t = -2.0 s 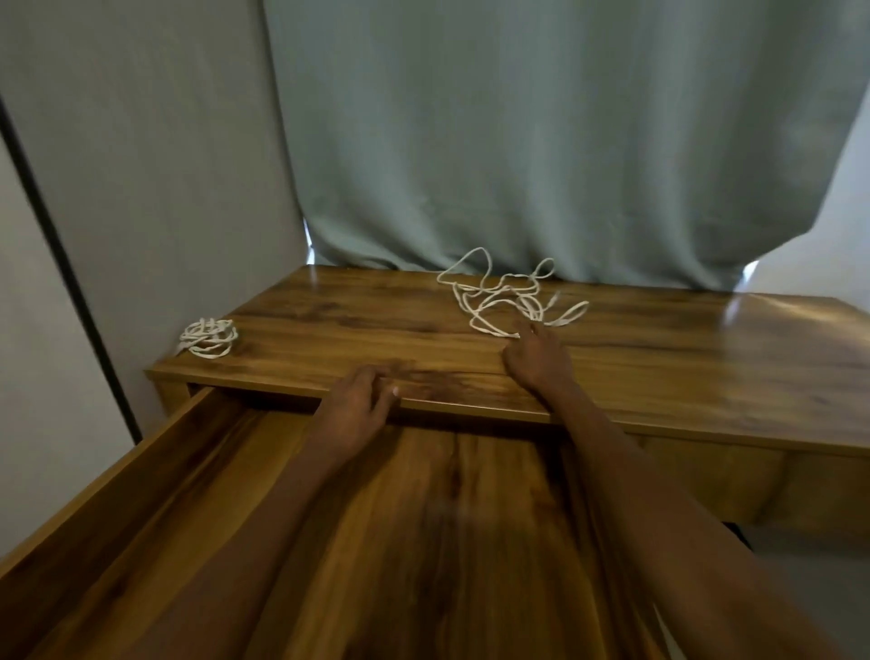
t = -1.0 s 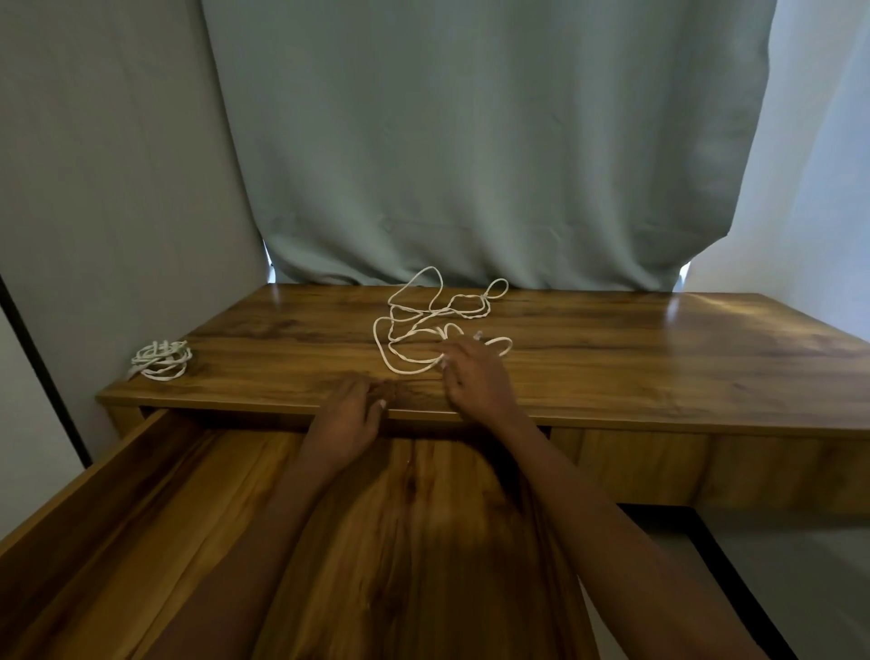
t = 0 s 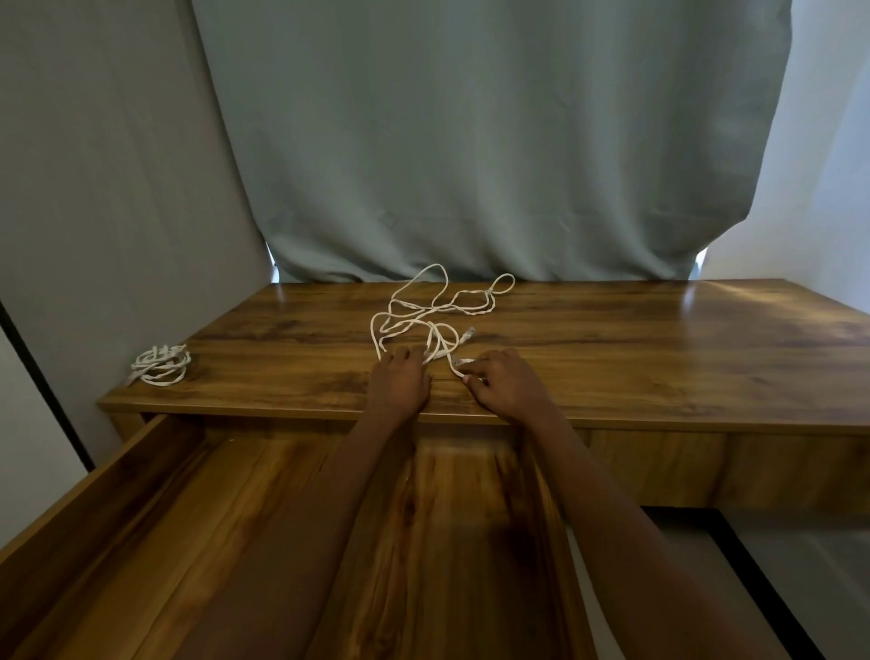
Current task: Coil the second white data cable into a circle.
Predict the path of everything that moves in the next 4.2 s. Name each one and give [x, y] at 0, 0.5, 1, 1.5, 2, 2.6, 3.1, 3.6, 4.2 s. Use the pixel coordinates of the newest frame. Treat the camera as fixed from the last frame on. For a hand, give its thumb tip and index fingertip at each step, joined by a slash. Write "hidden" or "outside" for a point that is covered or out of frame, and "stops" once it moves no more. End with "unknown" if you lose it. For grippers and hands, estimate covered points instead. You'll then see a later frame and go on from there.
smooth white data cable: [408, 324] [403, 322] [400, 322] [364, 331] [369, 334] [346, 339] [356, 341] [350, 338] [363, 354]
twisted white data cable: [455, 321] [459, 315] [468, 314] [444, 315] [491, 315] [473, 335] stops
left hand: [427, 371]/[420, 353] [393, 355]/[383, 349] [354, 359]/[350, 363] [303, 377]/[304, 379] [292, 393]/[292, 394] [281, 388]/[274, 378] [318, 422]/[329, 430] [318, 416]/[326, 421] [247, 392]/[241, 406]
right hand: [465, 376]/[460, 362] [487, 367]/[487, 356] [504, 351]/[511, 339] [403, 364]/[398, 356] [460, 353]/[465, 337] [366, 384]/[358, 380] [385, 387]/[373, 394] [357, 410]/[354, 413] [333, 409]/[334, 405]

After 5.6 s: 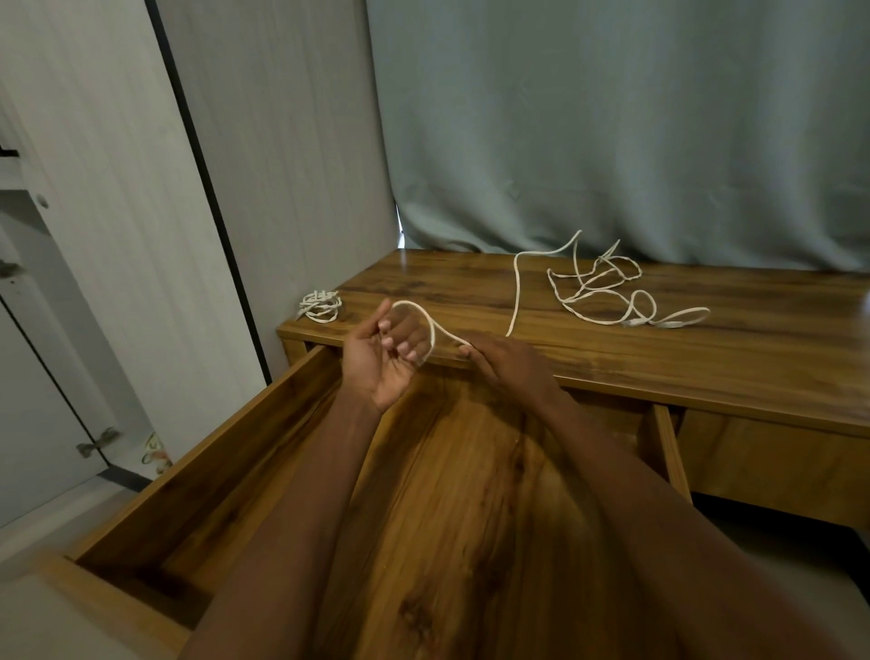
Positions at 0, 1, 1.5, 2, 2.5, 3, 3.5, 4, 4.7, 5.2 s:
smooth white data cable: [489, 324] [484, 331] [480, 312] [457, 325] [486, 328] [445, 309] [418, 330] [443, 357] [433, 332] [359, 349]
left hand: [396, 305]/[389, 327] [454, 339]/[435, 382] [415, 285]/[420, 310] [392, 273]/[408, 287] [458, 315]/[456, 368] [403, 288]/[392, 317] [382, 291]/[401, 300] [421, 346]/[422, 373] [409, 300]/[392, 330] [333, 302]/[346, 306]
right hand: [466, 348]/[461, 342] [489, 334]/[477, 315] [481, 337]/[479, 334] [471, 351]/[462, 345] [488, 333]/[482, 327] [482, 340]/[475, 327] [441, 360]/[449, 366] [443, 379]/[447, 380] [448, 362]/[439, 356] [427, 389]/[434, 388]

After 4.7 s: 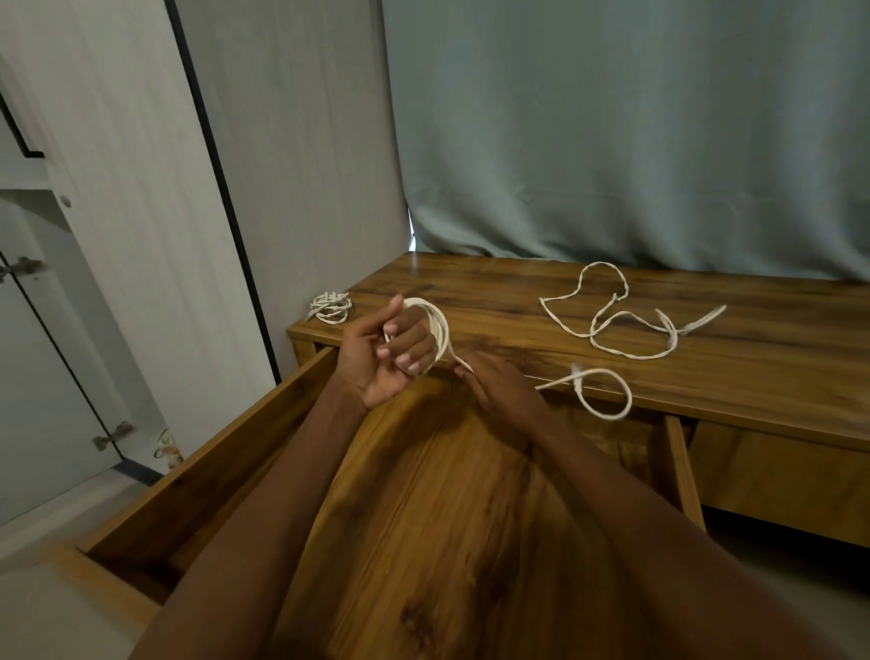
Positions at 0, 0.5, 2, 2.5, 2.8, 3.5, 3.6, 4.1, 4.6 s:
smooth white data cable: [442, 337] [367, 352] [373, 366] [422, 365] [441, 383] [470, 401] [474, 401] [463, 390] [453, 389]
left hand: [418, 305]/[400, 335] [343, 305]/[355, 309] [342, 315]/[364, 328] [432, 343]/[429, 390] [458, 404]/[436, 414] [482, 422]/[473, 410] [488, 423]/[472, 409] [469, 376]/[459, 387] [461, 356]/[454, 398]
right hand: [456, 368]/[447, 361] [434, 394]/[441, 393] [426, 412]/[407, 391] [458, 368]/[451, 353] [469, 366]/[452, 353] [454, 379]/[476, 378] [459, 381]/[476, 382] [474, 346]/[464, 366] [471, 358]/[463, 356]

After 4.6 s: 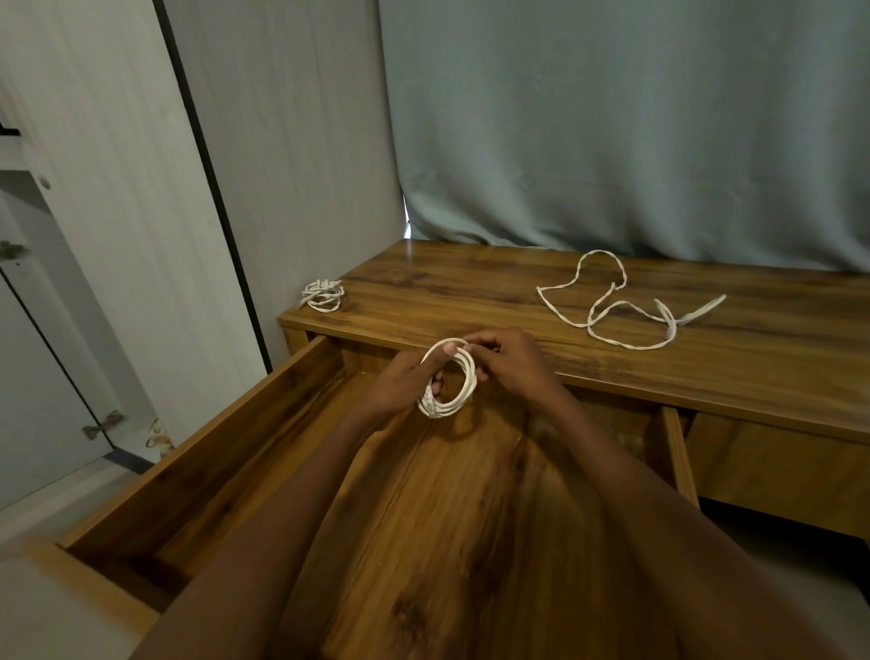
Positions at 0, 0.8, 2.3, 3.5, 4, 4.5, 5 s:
smooth white data cable: [447, 378] [426, 369] [457, 406] [451, 383] [434, 369] [435, 365] [446, 374]
left hand: [456, 345]/[448, 388] [425, 335]/[433, 371] [474, 398]/[471, 399] [454, 365]/[458, 343] [437, 350]/[431, 347] [434, 347]/[428, 335] [445, 352]/[445, 345]
right hand: [467, 346]/[458, 344] [435, 372]/[432, 333] [464, 332]/[456, 346] [463, 325]/[449, 351] [440, 380]/[432, 349] [438, 364]/[432, 344] [454, 372]/[440, 363]

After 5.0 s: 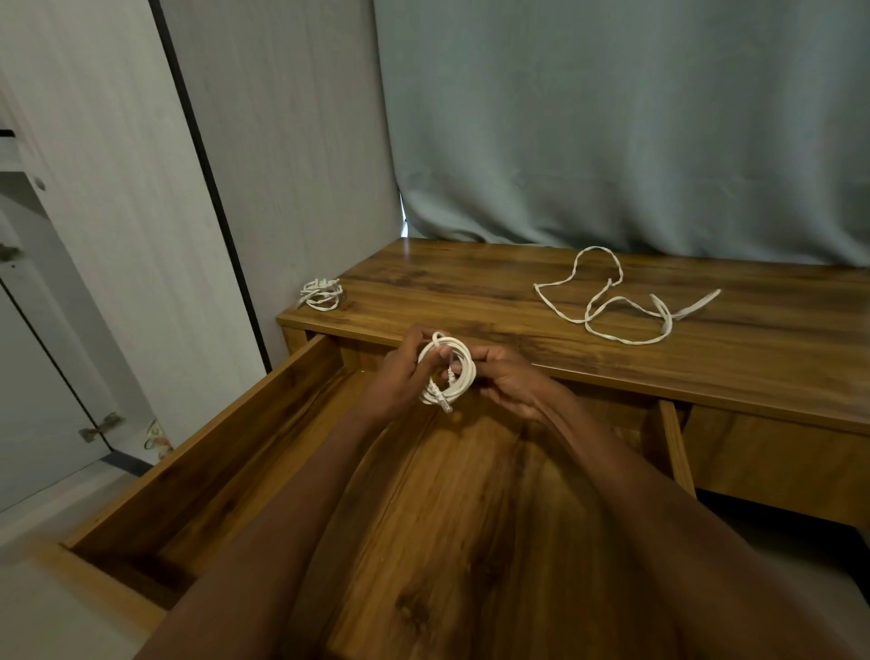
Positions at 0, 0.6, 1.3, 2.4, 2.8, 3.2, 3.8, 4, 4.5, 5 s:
smooth white data cable: [446, 370] [443, 368] [435, 362] [440, 375] [454, 383] [449, 386] [434, 374] [437, 373] [427, 372] [445, 376]
left hand: [445, 348]/[444, 342] [441, 347]/[436, 345] [429, 341]/[426, 347] [435, 337]/[451, 368] [461, 368]/[455, 362] [456, 364]/[447, 360] [437, 350]/[431, 350] [441, 351]/[436, 346] [430, 339]/[432, 345] [450, 355]/[454, 359]
right hand: [453, 369]/[439, 359] [462, 341]/[445, 335] [442, 372]/[436, 333] [456, 335]/[451, 337] [475, 320]/[463, 333] [465, 327]/[472, 323] [443, 372]/[435, 348] [446, 371]/[435, 338] [435, 356]/[432, 330] [462, 342]/[463, 354]

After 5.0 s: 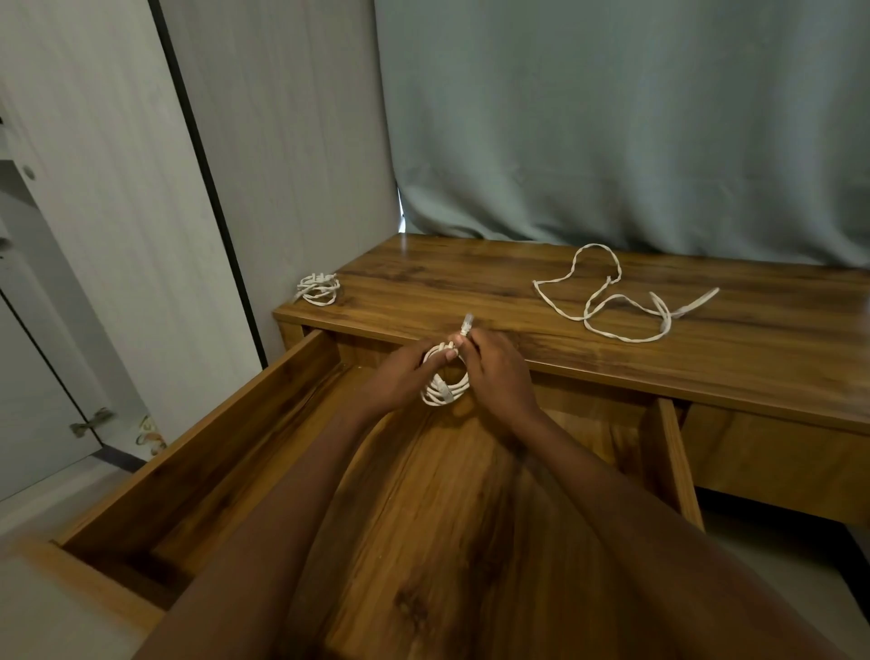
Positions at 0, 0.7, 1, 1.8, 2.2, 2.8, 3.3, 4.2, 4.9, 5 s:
smooth white data cable: [444, 373] [458, 369] [460, 368] [447, 360] [449, 355] [452, 356] [447, 372] [441, 383] stops
left hand: [450, 352]/[453, 356] [449, 362]/[455, 335] [448, 355]/[457, 329] [434, 345]/[444, 326] [433, 340]/[446, 324] [439, 341]/[448, 322] [446, 353]/[446, 342] [439, 341]/[429, 383] [435, 341]/[441, 385] [444, 348]/[453, 383]
right hand: [462, 338]/[462, 350] [470, 336]/[464, 342] [469, 334]/[473, 330] [450, 357]/[442, 357] [451, 378]/[437, 342] [454, 367]/[451, 316] [448, 364]/[444, 332] [447, 382]/[439, 373] [441, 368]/[438, 352] [449, 361]/[445, 359]

